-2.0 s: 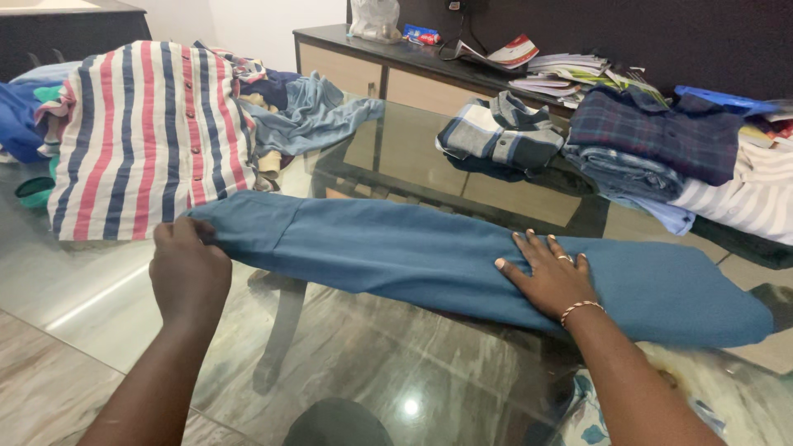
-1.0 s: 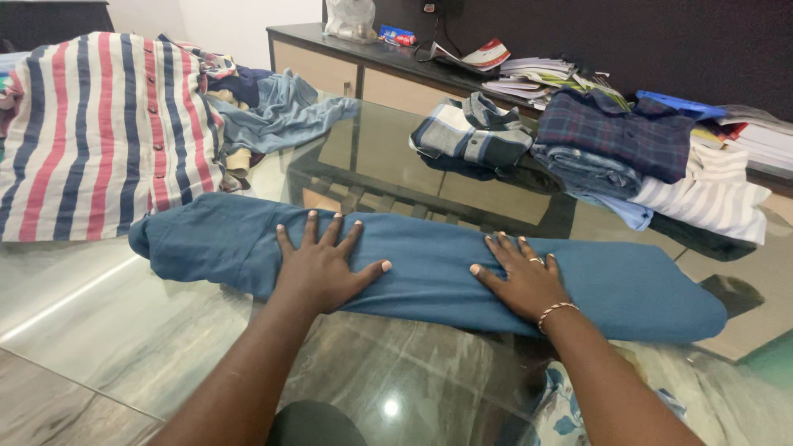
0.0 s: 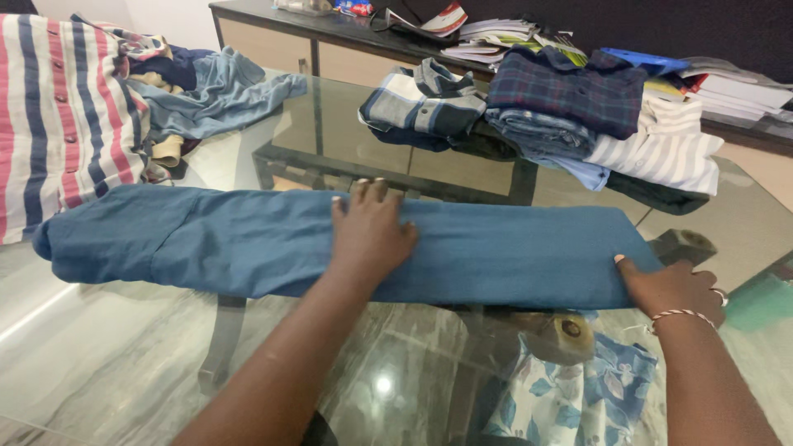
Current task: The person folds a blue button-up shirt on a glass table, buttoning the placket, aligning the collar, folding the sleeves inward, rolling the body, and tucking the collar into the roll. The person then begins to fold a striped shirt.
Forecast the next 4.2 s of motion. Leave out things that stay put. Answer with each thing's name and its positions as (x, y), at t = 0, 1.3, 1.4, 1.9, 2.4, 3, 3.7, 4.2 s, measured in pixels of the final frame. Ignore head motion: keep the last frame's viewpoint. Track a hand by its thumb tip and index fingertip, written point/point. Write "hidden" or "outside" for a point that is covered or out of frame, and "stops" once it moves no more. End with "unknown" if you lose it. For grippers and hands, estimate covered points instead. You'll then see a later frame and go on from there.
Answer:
teal-blue garment: (353, 248) (362, 237) (361, 238) (373, 245) (329, 245) (313, 245) (308, 242) (305, 240)
left hand: (408, 229)/(396, 195) (541, 258)/(526, 234) (543, 256)/(527, 231) (505, 200)/(500, 204) (405, 154)/(437, 152) (481, 223)/(452, 246) (473, 201)/(452, 229) (513, 237)/(501, 235)
right hand: (617, 265)/(677, 281) (641, 232)/(646, 230) (630, 234)/(633, 232) (617, 228)/(625, 203) (517, 246)/(524, 212) (512, 246)/(520, 239) (471, 305)/(460, 274) (475, 307)/(465, 295)

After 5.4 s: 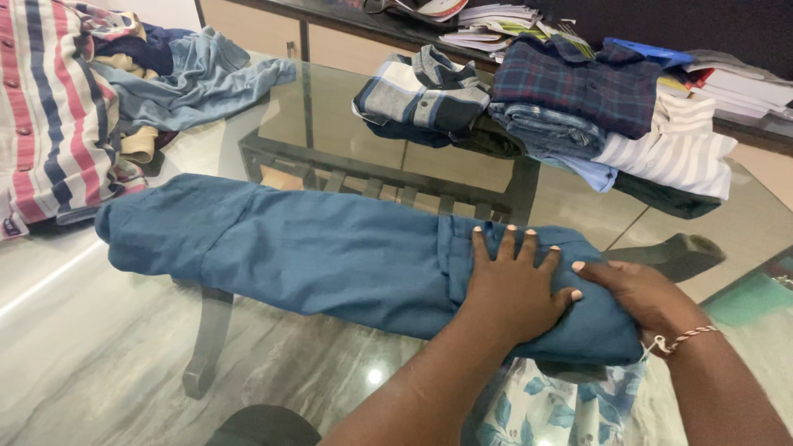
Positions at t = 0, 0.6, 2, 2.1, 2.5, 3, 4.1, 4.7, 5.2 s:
teal-blue garment: (365, 264) (431, 276) (366, 263) (368, 262) (373, 270) (416, 273) (412, 284) (335, 315) (359, 303)
left hand: (574, 293)/(552, 246) (578, 314)/(570, 269) (464, 213)/(452, 189) (494, 225)/(494, 193) (511, 248)/(498, 221) (536, 220)/(522, 205) (325, 177)/(342, 239) (324, 195)/(344, 230) (329, 226)/(288, 232)
right hand: (582, 263)/(576, 285) (652, 269)/(670, 293) (471, 326)/(489, 243) (473, 325)/(489, 245) (513, 277)/(536, 242) (575, 276)/(567, 292) (308, 289)/(317, 225) (298, 255)/(287, 212) (295, 312)/(305, 245)

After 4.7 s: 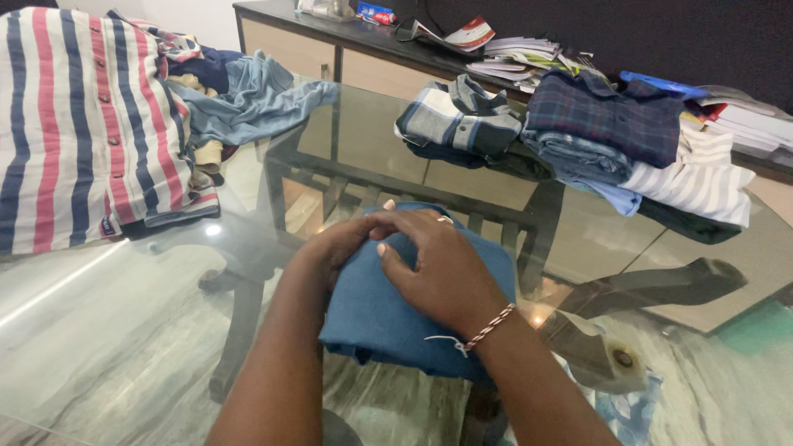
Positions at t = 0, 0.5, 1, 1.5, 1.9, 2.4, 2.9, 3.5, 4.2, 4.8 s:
teal-blue garment: (403, 310) (418, 299) (407, 296) (416, 298) (399, 272) (404, 269) (448, 194) (485, 54) (456, 99) (458, 113)
left hand: (388, 203)/(400, 235) (391, 230)/(348, 235) (399, 235)/(346, 247) (387, 260)/(345, 266) (356, 222)/(346, 241) (356, 213)/(354, 238) (348, 143)/(392, 167) (422, 74)/(425, 103) (428, 128)/(427, 106) (464, 108)/(458, 84)
right hand: (385, 253)/(374, 216) (369, 305)/(373, 247) (422, 249)/(421, 219) (487, 253)/(493, 273) (504, 253)/(481, 255) (480, 255)/(471, 275) (509, 218)/(483, 210) (496, 91)/(492, 85) (475, 83)/(493, 59) (441, 140)/(439, 113)

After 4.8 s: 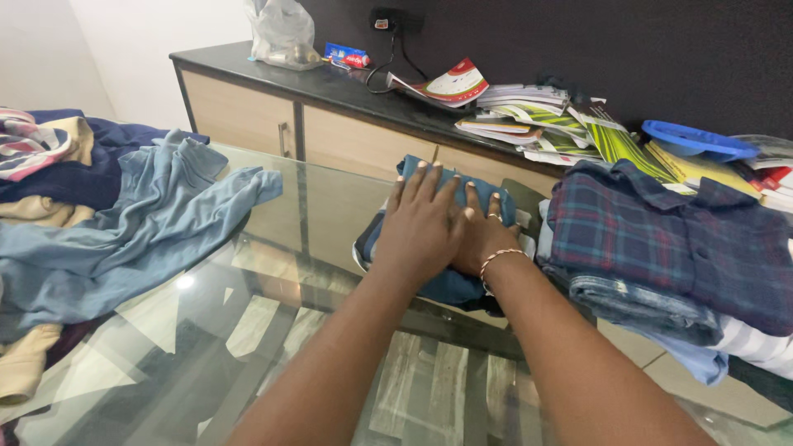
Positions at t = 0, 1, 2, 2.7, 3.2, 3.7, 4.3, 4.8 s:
pink, navy and white striped shirt: (25, 146) (25, 146) (25, 146) (25, 146) outside (72, 422) (113, 417) (191, 444)
left hand: (463, 214)/(452, 174) (473, 231)/(441, 194) (358, 282)/(366, 257) (35, 355)/outside (20, 298)/outside (213, 401)/(216, 391) (221, 438)/(201, 399) outside
right hand: (430, 243)/(426, 201) (428, 242)/(453, 198) (356, 325)/(379, 294) (340, 348)/(357, 323) (339, 345)/(359, 322) (343, 338)/(362, 318) (312, 360)/(324, 325) (376, 375)/(376, 378)

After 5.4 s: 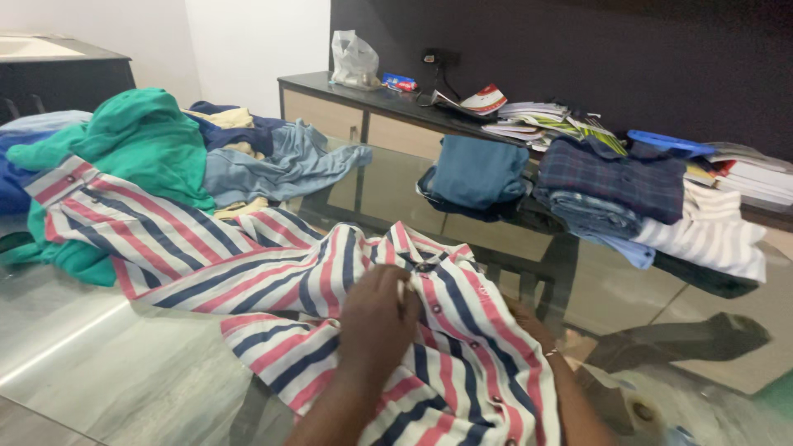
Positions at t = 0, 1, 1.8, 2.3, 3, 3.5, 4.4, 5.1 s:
pink, navy and white striped shirt: (396, 341) (400, 356) (397, 353) (407, 358) (406, 344) (421, 356) (432, 392) (448, 379)
left hand: (412, 293)/(407, 280) (378, 289)/(364, 291) (382, 278)/(376, 268) (390, 310)/(364, 285) (355, 296)/(350, 246) (414, 372)/(410, 348) (479, 328)/(472, 294) (457, 48)/(419, 57)
right hand: (493, 301)/(484, 285) (505, 294)/(496, 276) (503, 281)/(481, 282) (492, 289)/(487, 252) (546, 280)/(568, 253) (524, 286)/(513, 274) (519, 320)/(489, 257) (521, 322)/(531, 269)

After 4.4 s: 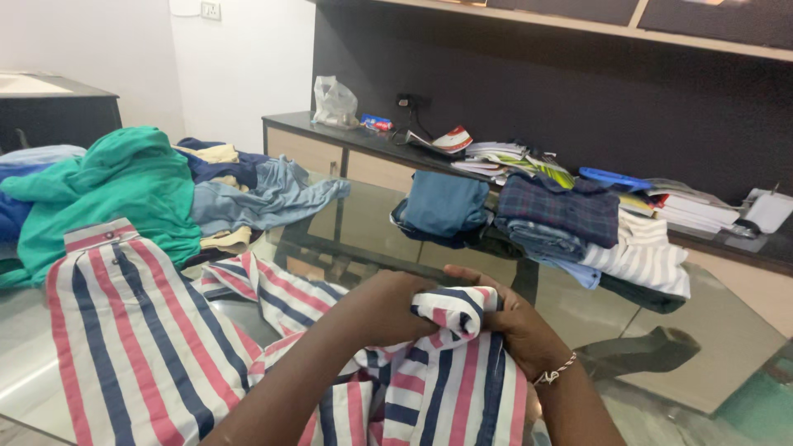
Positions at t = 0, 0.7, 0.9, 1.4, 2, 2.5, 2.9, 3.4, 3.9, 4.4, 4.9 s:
pink, navy and white striped shirt: (396, 378) (394, 338) (423, 341) (442, 363) (440, 358) (426, 331) (472, 313) (569, 254) (515, 330) (471, 378) (461, 380)
left hand: (436, 329)/(433, 303) (400, 130)/(378, 133) (347, 177)/(336, 139) (512, 296)/(479, 275) (467, 209)/(440, 225) (440, 177)/(415, 192) (415, 204)/(375, 154) outside (215, 9)/(247, 85) (410, 315)/(397, 298) (410, 329)/(392, 296)
right hand: (469, 323)/(448, 274) (458, 315)/(472, 278) (547, 250)/(550, 238) (570, 210)/(547, 217) (531, 267)/(576, 257) (517, 317)/(505, 312) (691, 203)/(657, 204) outside outside/(783, 184) (554, 327)/(561, 311) (483, 336)/(500, 311)

